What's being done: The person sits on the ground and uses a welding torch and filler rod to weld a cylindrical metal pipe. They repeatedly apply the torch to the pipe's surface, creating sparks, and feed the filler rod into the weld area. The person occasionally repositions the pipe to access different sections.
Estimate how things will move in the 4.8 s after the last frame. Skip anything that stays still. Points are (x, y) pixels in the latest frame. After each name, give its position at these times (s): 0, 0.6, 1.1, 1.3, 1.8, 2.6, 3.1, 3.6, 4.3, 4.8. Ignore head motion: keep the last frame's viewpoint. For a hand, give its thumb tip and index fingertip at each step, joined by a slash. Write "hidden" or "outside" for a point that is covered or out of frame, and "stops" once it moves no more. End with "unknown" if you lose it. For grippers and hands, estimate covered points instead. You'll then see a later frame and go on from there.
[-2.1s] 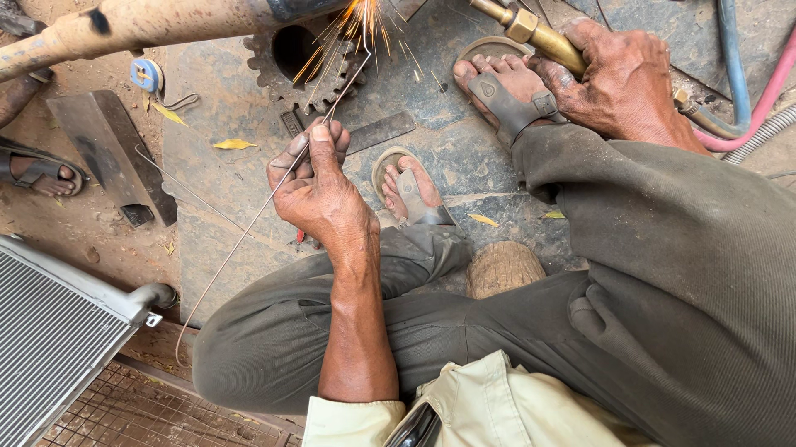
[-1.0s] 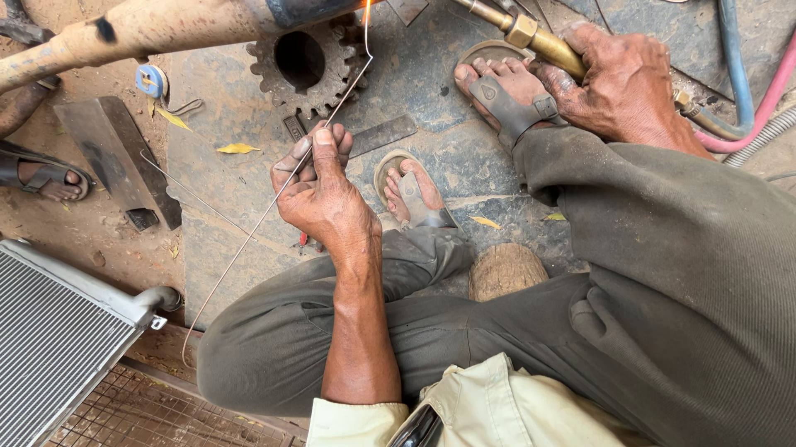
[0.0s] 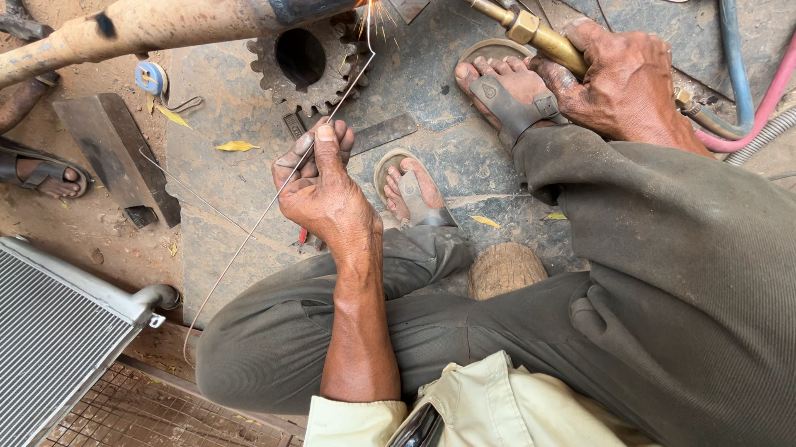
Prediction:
brass gas welding torch: (555, 46) (555, 48) (555, 47) (555, 48) (554, 48) (556, 47) (545, 59) (542, 63) stops
right hand: (544, 70)/(567, 56) (545, 72)/(567, 57) (544, 72)/(574, 65) (539, 71)/(573, 63) (542, 72)/(571, 60) (548, 73)/(575, 58) (540, 76)/(548, 56) (532, 80)/(545, 62) stops

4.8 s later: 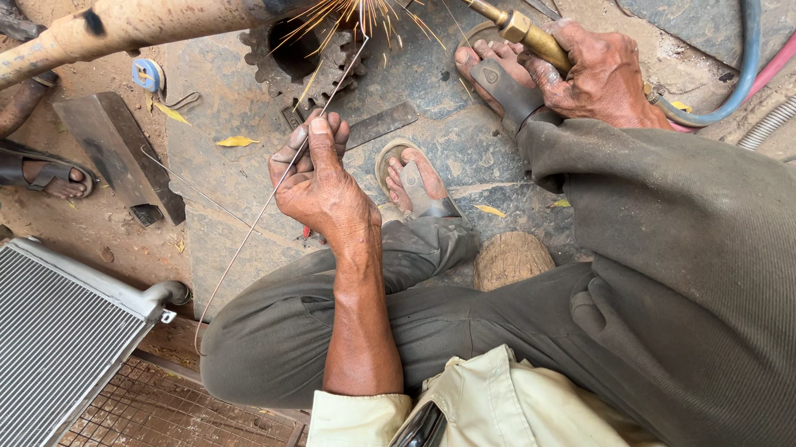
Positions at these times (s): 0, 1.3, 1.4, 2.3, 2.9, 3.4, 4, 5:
thin bent filler rod: (290, 166) (294, 163) (294, 163) (295, 163) (297, 164) (297, 162) (142, 268) (271, 77)
brass gas welding torch: (542, 43) (544, 45) (544, 44) (544, 43) (545, 43) (544, 45) outside outside
left hand: (316, 127)/(307, 129) (321, 125)/(314, 126) (321, 124)/(314, 126) (321, 122)/(315, 123) (323, 121)/(318, 123) (325, 125)/(319, 128) (174, 207)/(157, 216) outside
right hand: (535, 64)/(551, 49) (532, 66)/(549, 47) (535, 66)/(549, 45) (534, 63)/(546, 39) (534, 64)/(551, 42) (533, 63)/(550, 43) (663, 33)/outside outside

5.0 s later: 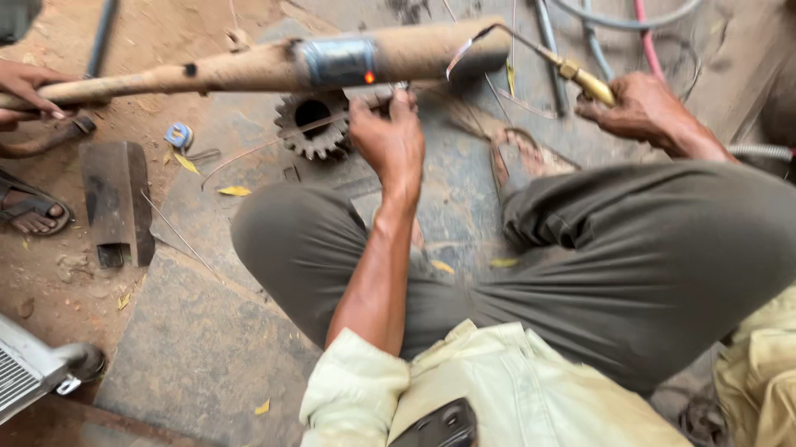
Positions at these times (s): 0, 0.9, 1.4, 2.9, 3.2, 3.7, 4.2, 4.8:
thin bent filler rod: (292, 134) (372, 144) (375, 144) (376, 144) (376, 143) (375, 142) stops
brass gas welding torch: (592, 86) (557, 102) (560, 99) (560, 100) (560, 100) (558, 103) (568, 114) (571, 117)
left hand: (402, 91)/(398, 97) (422, 109)/(419, 112) (423, 108)/(420, 110) (424, 107)/(421, 110) (424, 108)/(422, 109) (422, 107)/(419, 108) stops
right hand: (580, 109)/(599, 110) (537, 125)/(571, 125) (542, 116)/(554, 106) (539, 117)/(560, 113) (541, 118)/(559, 112) (543, 122)/(549, 106) (542, 123)/(551, 112) (542, 117)/(542, 115)

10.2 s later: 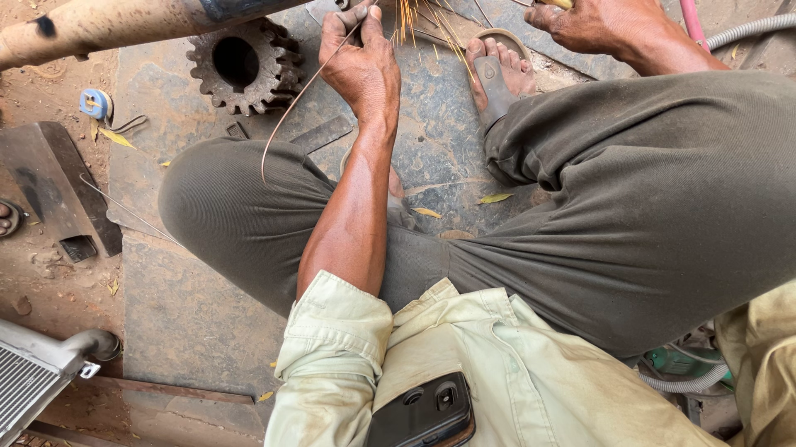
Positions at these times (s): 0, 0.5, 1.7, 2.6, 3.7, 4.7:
thin bent filler rod: (320, 68) (319, 67) (295, 70) (299, 68) (302, 69) (306, 70)
brass gas welding torch: (558, 3) outside hidden (548, 29) (543, 24) (542, 18)
left hand: (372, 11)/(370, 13) (371, 10)/(369, 9) (351, 14)/(349, 17) (354, 13)/(351, 19) (355, 15)/(351, 20) (360, 14)/(358, 15)
right hand: (534, 19)/(540, 9) (548, 1)/(558, 16) (519, 42)/(529, 38) (516, 39)/(525, 32) (520, 38)/(533, 24) (520, 37)/(536, 12)

